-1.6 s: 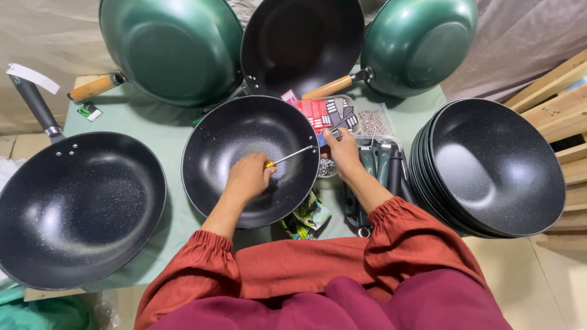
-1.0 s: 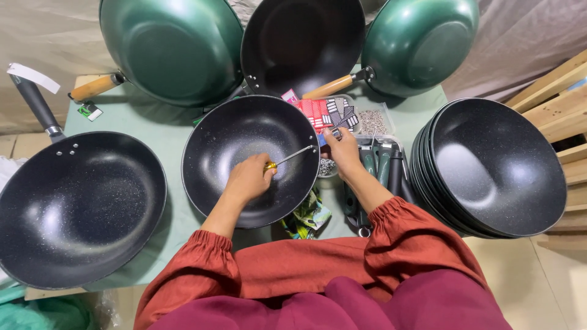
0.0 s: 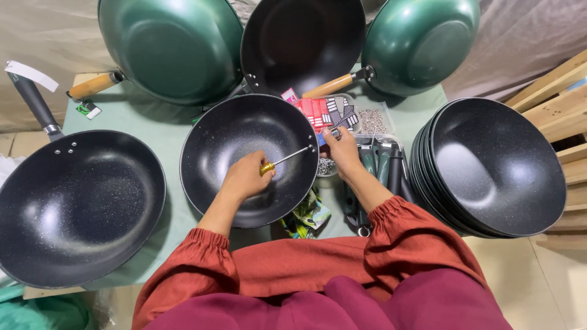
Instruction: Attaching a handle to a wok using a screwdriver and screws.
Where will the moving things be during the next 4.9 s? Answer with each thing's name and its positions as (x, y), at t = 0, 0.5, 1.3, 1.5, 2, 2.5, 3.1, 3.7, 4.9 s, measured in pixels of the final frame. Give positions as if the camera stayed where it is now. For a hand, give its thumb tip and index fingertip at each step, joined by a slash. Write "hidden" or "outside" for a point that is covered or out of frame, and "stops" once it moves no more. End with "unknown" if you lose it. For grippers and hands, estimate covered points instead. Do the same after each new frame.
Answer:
right hand: (324, 128)/(327, 134) (322, 130)/(324, 136) (321, 134)/(322, 138) (319, 134)/(322, 137) (318, 139)/(324, 137) (312, 145)/(323, 138) stops

